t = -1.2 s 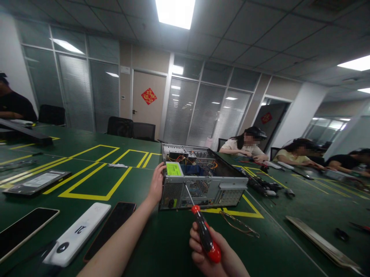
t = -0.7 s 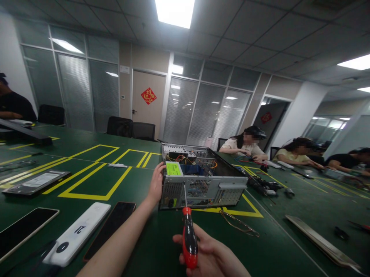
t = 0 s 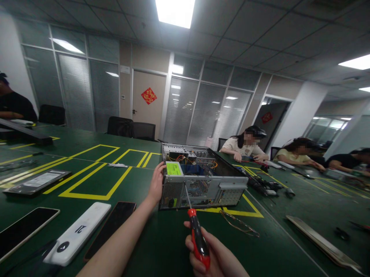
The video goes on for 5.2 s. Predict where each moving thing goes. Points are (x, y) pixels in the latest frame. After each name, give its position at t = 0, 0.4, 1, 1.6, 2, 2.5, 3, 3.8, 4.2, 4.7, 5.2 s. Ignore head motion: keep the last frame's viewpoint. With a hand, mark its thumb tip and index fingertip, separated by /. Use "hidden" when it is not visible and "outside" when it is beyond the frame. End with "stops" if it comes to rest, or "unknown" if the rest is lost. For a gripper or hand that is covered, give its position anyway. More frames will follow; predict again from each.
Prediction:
red and black screwdriver: (194, 220) (191, 218) (193, 226) (181, 239) (181, 239) (185, 241) (189, 239) (196, 223) stops
right hand: (200, 226)/(185, 224) (195, 227)/(188, 227) (197, 240)/(186, 235) (183, 248)/(175, 252) (183, 248)/(175, 251) (183, 245)/(180, 248) (194, 245)/(185, 246) (201, 232)/(190, 223) (202, 230)/(193, 221) (203, 232)/(193, 223) (203, 231)/(195, 224)

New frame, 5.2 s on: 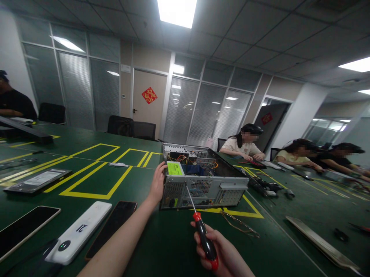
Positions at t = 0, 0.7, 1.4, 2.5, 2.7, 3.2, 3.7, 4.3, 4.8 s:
right hand: (204, 231)/(196, 224) (204, 218)/(196, 222) (199, 217)/(188, 223) (200, 218)/(190, 224) (205, 218)/(202, 232) (202, 217)/(201, 232) (201, 218)/(200, 233) (199, 218)/(197, 232) (199, 218)/(197, 230)

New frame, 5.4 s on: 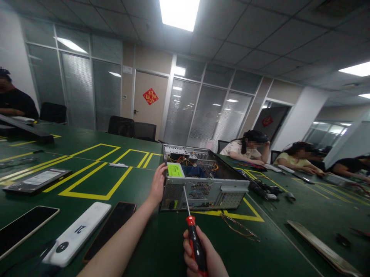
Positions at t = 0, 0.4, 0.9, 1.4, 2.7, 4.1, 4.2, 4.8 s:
red and black screwdriver: (192, 227) (181, 226) (182, 223) stops
right hand: (197, 225)/(184, 235) (186, 224)/(175, 236) (179, 221)/(178, 237) (184, 218)/(181, 233) (180, 218)/(172, 230) (185, 221)/(178, 235) (185, 220)/(174, 231) (188, 218)/(179, 227)

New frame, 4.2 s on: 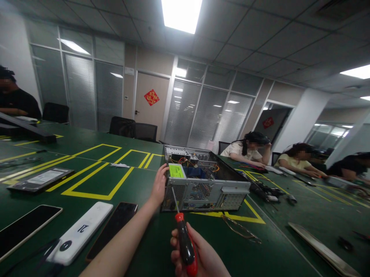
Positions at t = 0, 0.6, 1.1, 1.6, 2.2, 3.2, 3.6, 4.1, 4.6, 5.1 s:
red and black screwdriver: (181, 223) (183, 222) (185, 221) (174, 244) (175, 243) (164, 243) (171, 243) (163, 241) (170, 244) (163, 241)
right hand: (186, 221)/(175, 232) (189, 219)/(180, 228) (187, 219)/(180, 227) (175, 239)/(166, 248) (173, 236)/(166, 248) (170, 266)/(159, 257) (170, 242)/(162, 255) outside/(157, 250) (170, 255)/(163, 262) (168, 263)/(158, 261)

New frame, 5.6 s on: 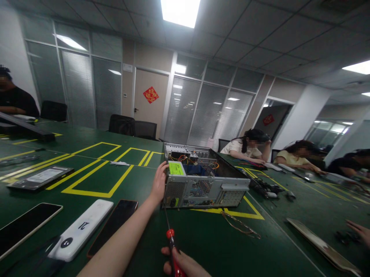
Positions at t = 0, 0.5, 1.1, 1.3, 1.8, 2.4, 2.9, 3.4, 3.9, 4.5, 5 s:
red and black screwdriver: (171, 239) (168, 236) (176, 232) (177, 231) (186, 232) (211, 231) (209, 233) (208, 234) (208, 233) (180, 244) (179, 240)
left hand: (163, 173)/(169, 167) (163, 173)/(169, 166) (163, 173)/(169, 167) (163, 173)/(169, 167) (163, 173)/(169, 167) (194, 175)/(194, 174) (200, 182)/(198, 181) (197, 185)/(195, 185) (193, 182)/(195, 175) (166, 167)/(172, 168) (165, 168)/(172, 168)
right hand: (175, 248)/(162, 252) (173, 249)/(163, 255) (172, 257)/(167, 252) (175, 252)/(170, 248) (190, 248)/(180, 250) (216, 241)/(207, 249) unknown

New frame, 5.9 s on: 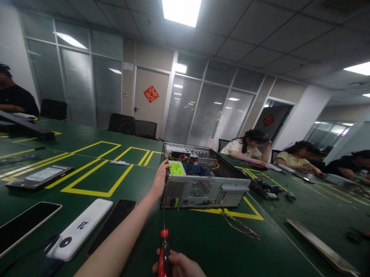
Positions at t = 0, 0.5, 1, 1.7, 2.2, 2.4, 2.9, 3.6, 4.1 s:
red and black screwdriver: (165, 239) (171, 239) (164, 241) (175, 238) stops
right hand: (167, 252)/(159, 257) (173, 247)/(166, 261) (169, 262)/(156, 254) (172, 238)/(172, 258) (174, 238)/(169, 254) (174, 237)/(168, 255) (174, 236)/(169, 253) (177, 235)/(173, 254) (176, 236)/(166, 249)

